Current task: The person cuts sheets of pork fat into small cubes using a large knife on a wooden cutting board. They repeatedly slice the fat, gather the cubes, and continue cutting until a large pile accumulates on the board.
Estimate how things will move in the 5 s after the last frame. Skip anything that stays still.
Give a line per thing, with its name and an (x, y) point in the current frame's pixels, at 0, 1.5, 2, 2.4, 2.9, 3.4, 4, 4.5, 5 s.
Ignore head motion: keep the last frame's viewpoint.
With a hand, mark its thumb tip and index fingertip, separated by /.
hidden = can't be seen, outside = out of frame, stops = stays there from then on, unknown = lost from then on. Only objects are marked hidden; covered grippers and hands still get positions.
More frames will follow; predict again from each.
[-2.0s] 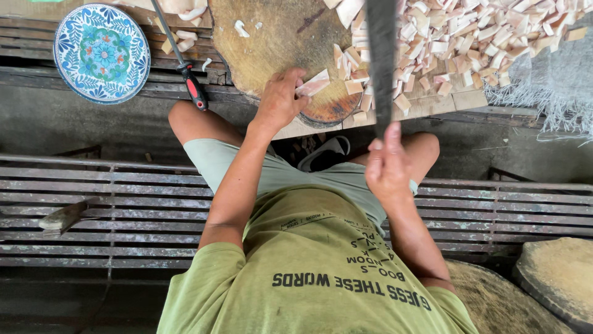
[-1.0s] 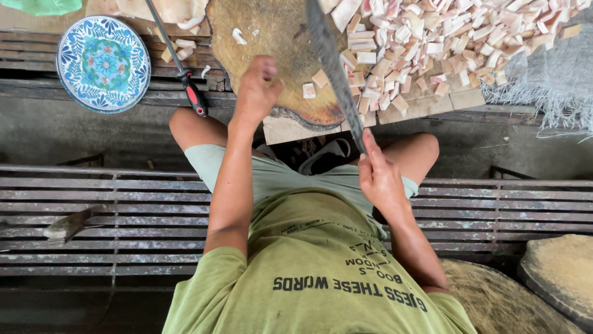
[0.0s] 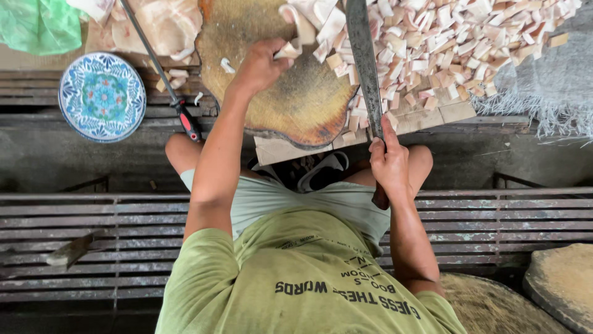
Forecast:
large knife: (370, 88) (373, 99) (353, 105) (320, 111) (308, 125) (355, 113) (356, 115) (323, 143) (361, 112)
tapered pork fat strip: (289, 50) (304, 108) (299, 115) (297, 113) (292, 118) (301, 114) (307, 120) hidden hidden
long tan pork fat strip: (302, 24) (302, 24) (302, 24) (302, 24) (302, 24) (302, 24) (302, 24) (299, 53) (302, 64)
left hand: (290, 59)/(288, 49) (278, 115)/(287, 108) (277, 114)/(283, 112) (283, 115)/(285, 112) (282, 112)/(283, 111) (297, 128)/(287, 117) (289, 70)/(296, 53) (282, 61)/(292, 44) (293, 73)/(294, 52)
right hand: (380, 142)/(385, 117) (378, 158)/(385, 134) (366, 165)/(371, 142) (349, 168)/(346, 142) (342, 175)/(339, 149) (361, 171)/(369, 146) (368, 173)/(374, 148) (365, 198)/(363, 172) (382, 172)/(386, 148)

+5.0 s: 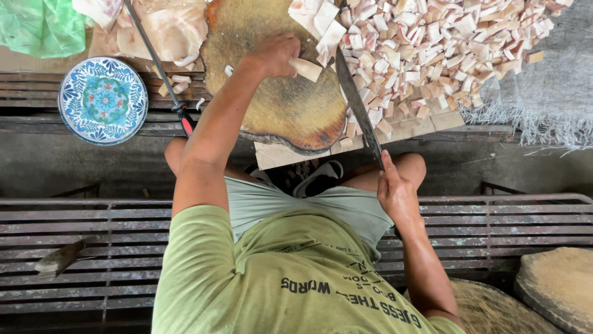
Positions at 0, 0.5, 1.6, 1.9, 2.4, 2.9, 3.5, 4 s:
large knife: (360, 116) (346, 115) (329, 111) (359, 103) (356, 106) (323, 125) (377, 103) (372, 107)
long tan pork fat strip: (306, 69) (312, 110) (303, 116) (305, 113) (303, 115) (303, 117) hidden hidden
white pork fat slab: hidden hidden hidden hidden hidden (329, 37) (334, 30) (329, 77)
left hand: (294, 79)/(294, 59) (303, 122)/(305, 106) (296, 129)/(293, 115) (298, 126)/(295, 113) (299, 127)/(291, 113) (261, 91)/(264, 83) (332, 45)/(319, 36) (314, 82)/(316, 74)
right hand: (382, 173)/(385, 150) (360, 165)/(366, 138) (353, 167)/(352, 141) (361, 166)/(371, 143) (360, 170)/(369, 146) (356, 179)/(355, 153) (380, 156)/(388, 132) (375, 159)/(383, 134)

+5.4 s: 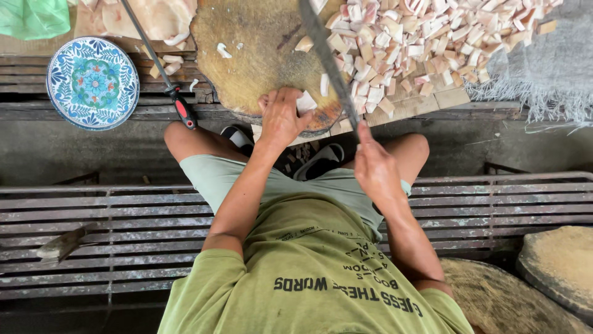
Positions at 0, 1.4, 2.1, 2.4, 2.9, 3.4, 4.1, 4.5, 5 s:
large knife: (338, 83) (422, 47) (378, 83) (370, 85) (409, 82) (388, 82) (322, 95) (323, 100) (326, 113)
white pork fat strip: hidden outside outside (325, 85) (325, 95) (321, 95) (311, 100) (313, 98) hidden
left hand: (311, 113)/(300, 95) (298, 4)/outside (316, 4)/outside (320, 98)/(319, 79) (317, 110)/(314, 92) (319, 111)/(311, 91) (315, 109)/(305, 94) (311, 113)/(300, 92) (238, 52)/(238, 39)
right hand: (361, 151)/(365, 124) (421, 99)/(430, 67) (378, 134)/(389, 108) (373, 143)/(382, 117) (389, 146)/(405, 126) (380, 145)/(393, 121) (355, 151)/(352, 124) (355, 154)/(354, 128) (368, 160)/(363, 135)

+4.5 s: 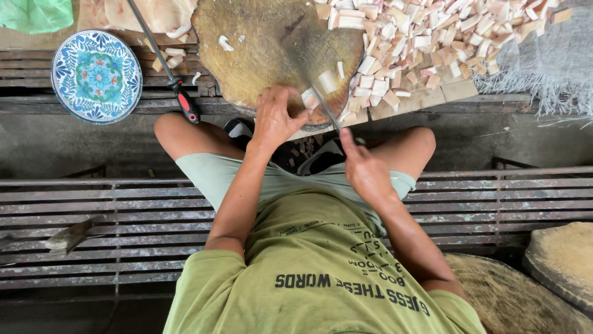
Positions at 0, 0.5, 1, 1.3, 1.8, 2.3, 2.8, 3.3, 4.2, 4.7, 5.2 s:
large knife: (320, 100) (323, 113) (399, 41) (375, 72) (370, 83) (417, 77) (387, 73) (379, 74) (317, 90) (337, 85) (399, 40)
wide pork fat slab: hidden outside outside outside (320, 72) (317, 88) (313, 92) (308, 90) (298, 95) hidden hidden
left hand: (308, 113)/(296, 93) (233, 53)/(232, 39) (308, 2)/outside (312, 1)/outside (307, 75)/(310, 65) (309, 110)/(305, 84) (307, 113)/(300, 90) (304, 108)/(297, 89) (298, 118)/(295, 99) (238, 48)/(242, 33) outside
right hand: (354, 154)/(352, 128) (367, 161)/(361, 135) (404, 96)/(412, 65) (379, 124)/(388, 97) (372, 139)/(381, 110) (393, 138)/(411, 117) (380, 142)/(390, 117) (379, 139)/(388, 114) (352, 145)/(348, 118) (378, 131)/(370, 108) (400, 88)/(408, 60)

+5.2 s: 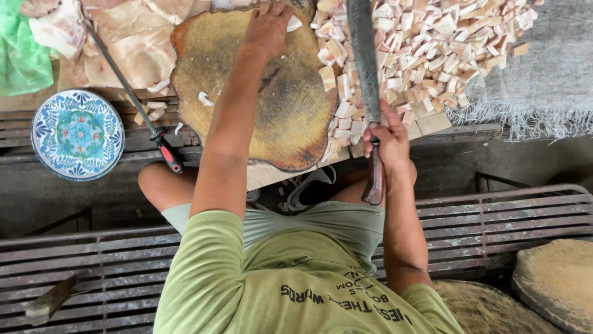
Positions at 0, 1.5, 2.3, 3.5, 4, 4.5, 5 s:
large knife: (369, 83) (339, 130) (314, 137) (315, 116) (423, 84) (458, 93) (384, 70)
honing steel with red and black handle: (130, 93) (130, 93) (130, 93) (137, 111) (319, 148) (332, 157) (356, 125)
small pork fat piece: (292, 23) (285, 148) (306, 129) hidden hidden hidden hidden
left hand: (279, 37)/(291, 8) (286, 158)/(274, 140) (255, 151)/(251, 143) (171, 160)/(177, 166) (252, 215)/(244, 208) (259, 203)/(250, 195) (263, 194)/(255, 191)
right hand: (374, 128)/(379, 101) (349, 196)/(356, 173) (353, 181)/(352, 157) (317, 196)/(319, 188) (353, 146)/(354, 140) (362, 160)/(369, 153) (355, 152)/(363, 149)

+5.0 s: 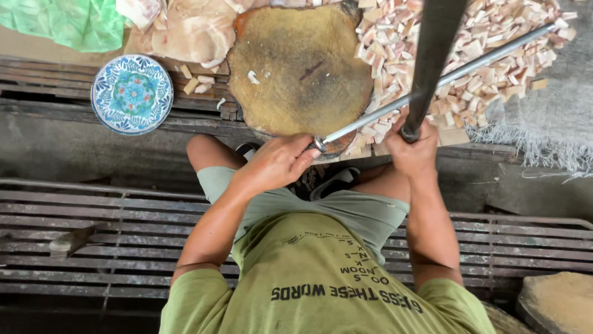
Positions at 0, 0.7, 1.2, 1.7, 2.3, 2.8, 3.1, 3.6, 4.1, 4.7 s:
large knife: (428, 70) (394, 96) (321, 104) (313, 59) (310, 38) stops
honing steel with red and black handle: (408, 99) (393, 88) (315, 88) (283, 52) (296, 45) stops
handful of pork fat cubes: hidden hidden hidden (389, 117) (402, 96) (427, 66) outside hidden hidden hidden
left hand: (312, 150)/(303, 148) (322, 136)/(317, 132) (284, 133)/(282, 131) (280, 93)/(276, 98) (378, 113)/(389, 56) (408, 95)/(426, 30) (463, 28)/outside (399, 27)/outside (413, 33)/outside (448, 10)/outside
right hand: (391, 139)/(398, 138) (360, 175)/(366, 170) (339, 179)/(342, 174) (313, 108)/(313, 108) (387, 116)/(410, 111) (430, 92)/(443, 88) (471, 38)/(465, 27) (457, 37)/(484, 26) (444, 17)/outside outside

